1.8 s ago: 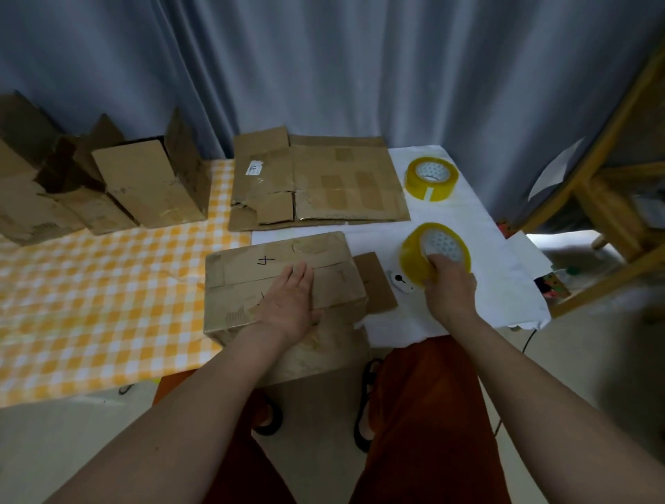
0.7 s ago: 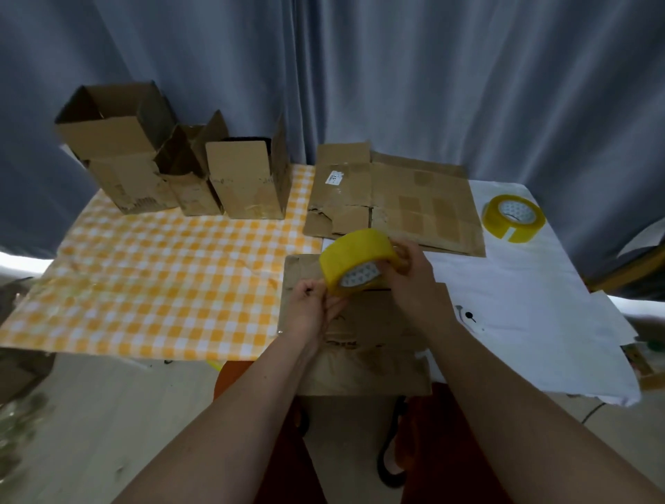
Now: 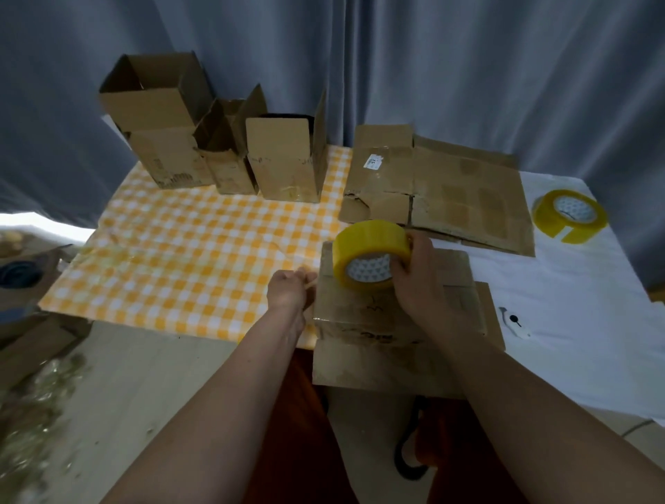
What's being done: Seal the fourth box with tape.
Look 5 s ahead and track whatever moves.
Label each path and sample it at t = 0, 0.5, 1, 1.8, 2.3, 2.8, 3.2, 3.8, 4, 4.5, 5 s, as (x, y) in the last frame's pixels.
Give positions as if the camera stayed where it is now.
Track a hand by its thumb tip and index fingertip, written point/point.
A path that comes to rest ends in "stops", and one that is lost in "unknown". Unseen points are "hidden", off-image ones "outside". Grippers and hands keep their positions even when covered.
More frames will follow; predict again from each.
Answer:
cardboard box marked 3 and 4: (395, 307) (395, 307) (402, 304) (403, 305) (399, 303) (400, 301) (398, 301) (398, 300) (396, 300) (377, 288) (367, 289)
yellow packing tape roll: (371, 256) (366, 254) (361, 256) (419, 255) (482, 256) (481, 256) (511, 256) (507, 282) (503, 285) (495, 323) (472, 339)
left hand: (299, 270)/(302, 275) (313, 281)/(278, 292) (369, 329)/(330, 259) (399, 330)/(352, 255) (399, 331)/(352, 256) (426, 328)/(400, 261) (438, 324)/(411, 269) (444, 328)/(412, 268) (491, 324)/(428, 263) (459, 340)/(453, 279) (434, 336)/(381, 268)
right hand: (394, 255)/(402, 233) (387, 251)/(396, 230) (380, 256)/(389, 241) (443, 254)/(451, 241) (512, 256)/(518, 225) (501, 257)/(514, 251) (543, 259)/(546, 242) (540, 284)/(547, 265) (531, 289)/(528, 257) (512, 341)/(511, 309) (472, 360)/(472, 307)

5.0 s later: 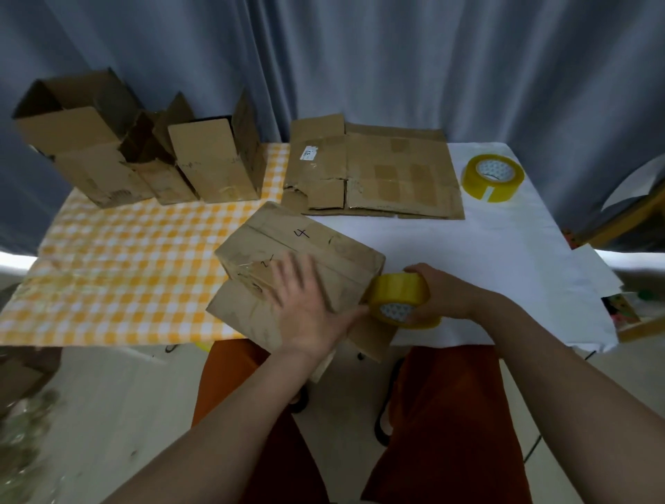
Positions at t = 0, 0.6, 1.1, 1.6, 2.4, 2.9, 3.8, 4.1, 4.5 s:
cardboard box marked 3 and 4: (299, 270) (330, 236) (323, 219) stops
yellow packing tape roll: (402, 300) (413, 306) (349, 297) (345, 304) (341, 322) (343, 328) stops
small white box cutter: (448, 280) (448, 280) (448, 280) (448, 280) (448, 280) (435, 283) (381, 275) (415, 286) (416, 285)
left hand: (361, 302)/(304, 247) (361, 290)/(328, 239) (304, 265)/(284, 231) (360, 294)/(344, 279) (345, 283)/(333, 275) (343, 291)/(325, 271) (333, 287)/(316, 275) (332, 289)/(311, 274) (328, 287)/(300, 276)
right hand: (401, 318)/(401, 272) (386, 296)/(402, 244) (341, 292)/(360, 248) (350, 247)/(339, 247) (382, 248)/(374, 236) (442, 287)/(448, 282) (388, 279)/(381, 275) (420, 283)/(422, 278) (325, 260)/(325, 228)

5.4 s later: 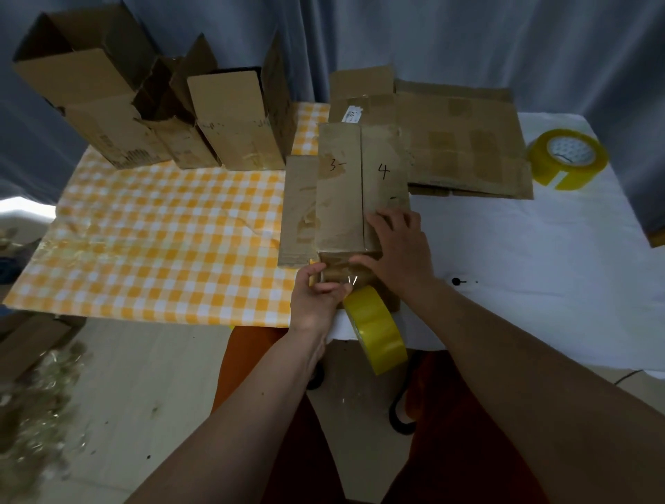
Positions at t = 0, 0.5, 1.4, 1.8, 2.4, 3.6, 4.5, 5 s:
yellow packing tape roll: (374, 330) (376, 330) (377, 324) (397, 302) (404, 278) (458, 257) (441, 259) (451, 269)
left hand: (347, 287)/(325, 269) (352, 288)/(343, 277) (348, 286)/(346, 289) (355, 284)/(340, 271) (340, 276)/(348, 278) (309, 241)/(302, 254) (294, 255)/(270, 246) (376, 305)/(403, 243)
right hand: (351, 257)/(370, 214) (367, 259)/(373, 219) (367, 364)/(387, 311) (411, 331)/(422, 304) (422, 288)/(461, 259) (490, 265)/(497, 234) (468, 262)/(474, 235) (478, 273)/(482, 237)

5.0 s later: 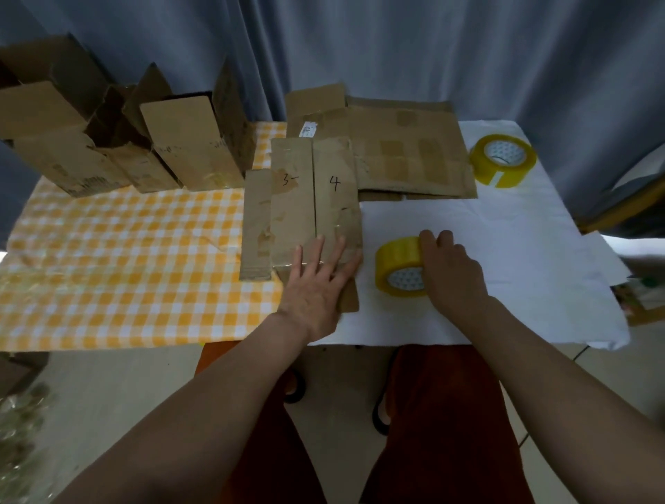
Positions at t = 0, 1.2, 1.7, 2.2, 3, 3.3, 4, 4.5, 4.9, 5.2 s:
cardboard box marked 3 and 4: (315, 213) (315, 212) (315, 198) (345, 212) (345, 219) stops
yellow packing tape roll: (405, 267) (414, 278) (379, 310) (330, 312) (318, 325) (327, 317) (333, 304) (330, 310) (317, 323) (305, 334)
small white box cutter: (433, 277) (433, 277) (433, 277) (433, 277) (433, 277) (433, 277) (440, 277) (353, 281) (316, 297) (292, 256)
left hand: (340, 309)/(358, 247) (368, 225)/(288, 193) (348, 253)/(311, 180) (332, 271)/(350, 211) (310, 286)/(310, 298) (308, 284)/(311, 285) (305, 291)/(307, 281) (316, 276)/(304, 290) (292, 281)/(296, 305) (311, 310)/(311, 309)
right hand: (428, 269)/(429, 235) (429, 276)/(429, 252) (391, 310)/(392, 281) (328, 317)/(346, 288) (307, 318)/(322, 297) (333, 294)/(337, 297) (444, 273)/(437, 266) (347, 283)/(342, 280) (311, 299)/(310, 298) (288, 253)/(292, 249)

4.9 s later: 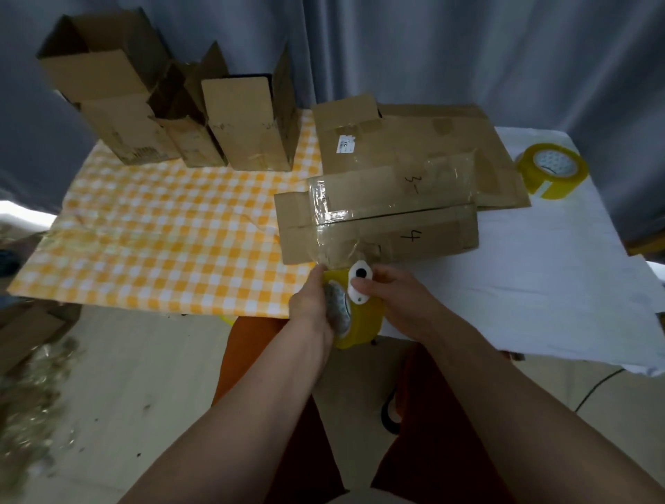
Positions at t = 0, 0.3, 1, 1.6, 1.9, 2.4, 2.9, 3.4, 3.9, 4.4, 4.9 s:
yellow packing tape roll: (351, 309) (339, 318) (328, 317) (330, 320) (323, 321) (319, 321) (307, 332) (337, 325) (379, 316) (451, 295) (501, 291)
small white box cutter: (359, 282) (344, 237) (333, 233) (329, 263) (376, 260) (378, 278) (385, 283) stops
left hand: (331, 265)/(332, 289) (348, 295)/(347, 295) (340, 291)/(327, 284) (321, 283)/(325, 282) (316, 279)/(318, 281) (320, 277)/(317, 281) (308, 288)/(308, 291) (332, 279)/(335, 287) (379, 287)/(384, 276) (443, 274)/(442, 274) (396, 279)/(386, 243)
right hand: (351, 284)/(348, 283) (335, 236)/(337, 233) (326, 237)/(326, 220) (323, 256)/(318, 250) (372, 258)/(373, 258) (383, 265)/(383, 263) (324, 246)/(314, 216) (332, 279)/(326, 272) (387, 280)/(389, 283) (462, 280)/(476, 244) (468, 298)/(459, 282)

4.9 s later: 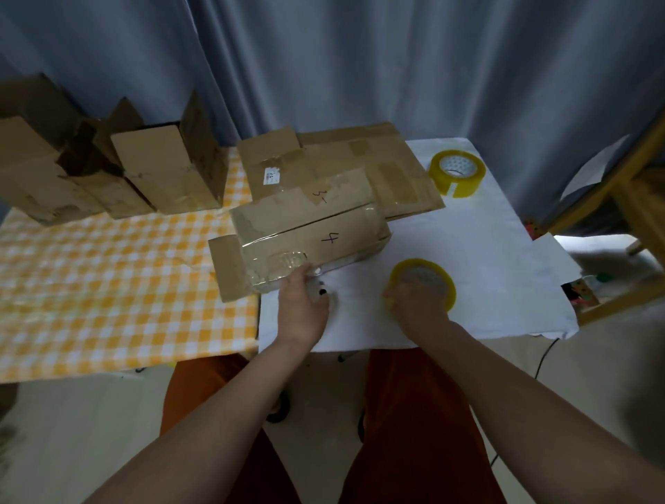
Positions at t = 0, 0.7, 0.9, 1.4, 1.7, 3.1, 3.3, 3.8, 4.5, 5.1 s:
cardboard box marked 3 and 4: (310, 229) (307, 225) (306, 227) (308, 224) (313, 224) (315, 227) (316, 227) (320, 222) (295, 215) (230, 213)
left hand: (323, 295)/(310, 262) (223, 307)/(233, 278) (232, 297)/(223, 268) (257, 252)/(247, 237) (249, 218)/(241, 217) (263, 228)/(232, 211) (259, 230)/(237, 215) (248, 188)/(264, 194) (229, 233)/(229, 235) (220, 231)/(233, 226)
right hand: (396, 299)/(388, 286) (251, 286)/(248, 241) (263, 283)/(247, 240) (281, 280)/(260, 232) (284, 278)/(256, 231) (298, 242)/(311, 214) (304, 243)/(312, 211) (332, 216)/(364, 193) (335, 164)/(358, 137) (310, 248)/(321, 257)

